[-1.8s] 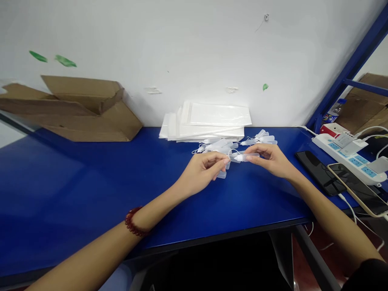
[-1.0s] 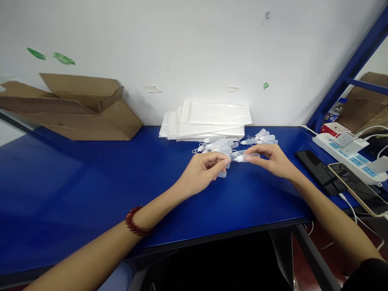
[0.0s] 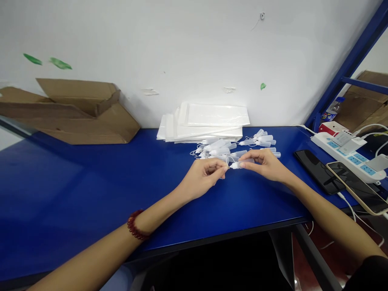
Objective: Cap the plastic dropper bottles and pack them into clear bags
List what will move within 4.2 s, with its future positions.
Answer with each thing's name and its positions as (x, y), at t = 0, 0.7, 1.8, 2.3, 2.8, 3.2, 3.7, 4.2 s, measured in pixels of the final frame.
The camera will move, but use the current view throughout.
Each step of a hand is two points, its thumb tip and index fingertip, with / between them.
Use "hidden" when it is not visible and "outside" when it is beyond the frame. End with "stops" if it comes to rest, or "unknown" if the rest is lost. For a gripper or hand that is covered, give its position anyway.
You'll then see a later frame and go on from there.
translucent dropper bottle: (243, 164) (242, 162) (242, 160) (242, 162) (239, 164) (210, 140) (213, 141) (214, 141)
translucent dropper bottle: (275, 154) (275, 154) (275, 154) (275, 154) (275, 154) (275, 154) (272, 154) (257, 157)
left hand: (231, 168)/(228, 174) (229, 162)/(226, 172) (227, 158)/(223, 170) (227, 164)/(225, 170) (225, 161)/(220, 169) (199, 140)/(199, 145) (196, 139)/(200, 150) (219, 153)/(221, 159)
right hand: (239, 165)/(237, 165) (240, 162)/(237, 162) (239, 159)/(236, 160) (238, 161)/(235, 162) (235, 167)/(231, 165) (258, 153)/(254, 150) (273, 155)/(267, 154) (257, 161)/(253, 157)

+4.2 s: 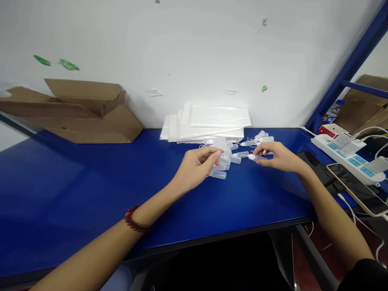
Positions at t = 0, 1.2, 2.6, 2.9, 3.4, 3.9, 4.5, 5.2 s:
translucent dropper bottle: (259, 158) (249, 168) (250, 165) (249, 165) (248, 166) (249, 164) (244, 160) (245, 163)
left hand: (221, 153)/(222, 159) (233, 166)/(234, 175) (233, 168)/(233, 176) (232, 166)/(233, 176) (233, 168)/(232, 178) (235, 167)/(234, 169) (232, 164)/(227, 173) (234, 169)/(228, 178)
right hand: (257, 161)/(254, 158) (250, 172)/(245, 169) (248, 169)/(245, 167) (247, 170)/(244, 166) (245, 171)/(242, 169) (243, 167)/(243, 167) (246, 165)/(240, 164) (245, 166)/(244, 170)

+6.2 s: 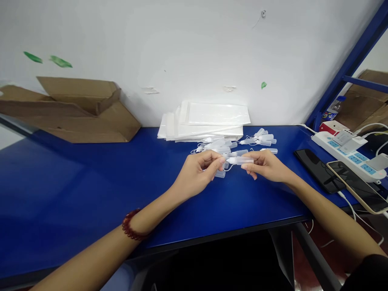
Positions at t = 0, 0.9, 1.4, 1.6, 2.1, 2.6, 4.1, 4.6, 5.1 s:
translucent dropper bottle: (241, 161) (241, 161) (239, 162) (226, 150) (219, 147) (221, 152) hidden hidden hidden
translucent dropper bottle: (269, 150) (269, 150) (269, 150) (269, 150) (268, 151) (267, 155) (249, 163) stops
left hand: (226, 159)/(223, 170) (224, 156)/(220, 170) (225, 160)/(221, 169) (216, 150)/(211, 159) (207, 144)/(204, 151) (209, 143)/(206, 149) (227, 162)/(226, 170) (231, 162)/(229, 170) (232, 161)/(228, 170)
right hand: (241, 168)/(238, 167) (239, 169)/(239, 169) (239, 169)/(241, 168) (251, 155)/(251, 151) (269, 153)/(268, 152) (267, 157)/(265, 156) (246, 159)/(249, 168) (245, 161)/(242, 166) (244, 161)/(241, 165)

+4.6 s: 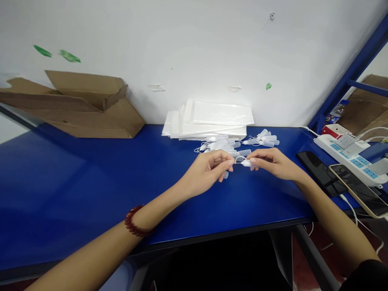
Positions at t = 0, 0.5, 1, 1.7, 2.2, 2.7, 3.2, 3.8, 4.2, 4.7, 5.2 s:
translucent dropper bottle: (253, 163) (252, 163) (252, 160) (249, 164) (250, 164) (246, 160) (245, 163) (248, 161) (249, 160) (246, 168) (244, 168)
left hand: (235, 161)/(233, 169) (236, 160)/(232, 169) (236, 161)/(233, 166) (236, 165)/(232, 170) (237, 165)/(233, 171) (232, 162)/(228, 171) (231, 166)/(229, 174) (234, 164)/(231, 171) (234, 164)/(231, 172) (233, 171)/(230, 178) (236, 177)/(228, 183)
right hand: (249, 161)/(246, 166) (248, 161)/(245, 165) (248, 157)/(244, 163) (244, 161)/(243, 169) (244, 162)/(244, 166) (245, 161)/(242, 161) (245, 163)/(241, 164) (249, 161)/(243, 159) (250, 161)/(243, 157) (261, 146)/(259, 145) (257, 148)/(249, 139)

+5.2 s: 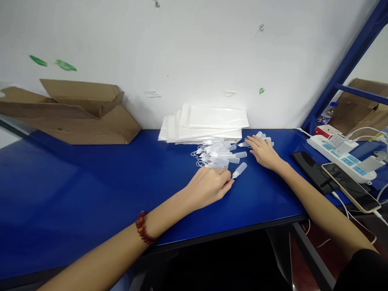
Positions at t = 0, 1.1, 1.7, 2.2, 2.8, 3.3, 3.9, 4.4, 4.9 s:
translucent dropper bottle: (246, 144) (245, 151) (243, 155) (242, 157) (241, 160) (240, 162) (244, 155) (243, 157) (244, 158)
left hand: (232, 178)/(224, 184) (229, 163)/(230, 163) (231, 168)/(228, 181) (231, 167)/(226, 180) (229, 170)/(224, 179) (229, 172)/(224, 182) (230, 164)/(228, 174) (230, 167)/(226, 181) (232, 167)/(226, 181)
right hand: (253, 150)/(245, 141) (254, 146)/(250, 147) (251, 151)/(248, 150) (249, 154)/(246, 153) (248, 158)/(244, 156) (245, 161)/(240, 159) (249, 155)/(244, 151) (249, 157)/(243, 155) (248, 158)/(242, 156)

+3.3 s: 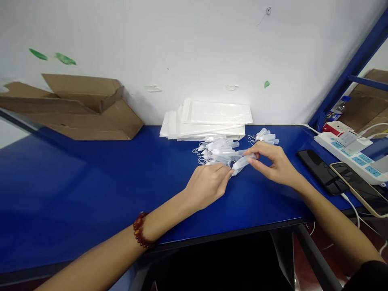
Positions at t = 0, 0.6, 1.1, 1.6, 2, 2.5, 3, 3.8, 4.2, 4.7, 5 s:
translucent dropper bottle: (244, 161) (247, 153) (246, 156) (246, 157) (247, 155) (246, 154) (245, 156) (240, 159) (242, 168) (244, 175) (244, 175)
left hand: (232, 170)/(226, 180) (233, 162)/(231, 173) (233, 165)/(228, 180) (235, 166)/(228, 180) (234, 165)/(230, 179) (231, 163)/(229, 174) (232, 165)/(228, 178) (230, 167)/(228, 172) (230, 165)/(214, 182) stops
right hand: (248, 159)/(243, 158) (253, 153)/(247, 149) (253, 156)/(246, 153) (252, 156)/(246, 154) (252, 155)/(246, 153) (252, 155)/(245, 151) (251, 156)/(244, 154) (273, 142)/(266, 137) (271, 146)/(267, 140) (268, 148)/(265, 142) (264, 151)/(262, 146)

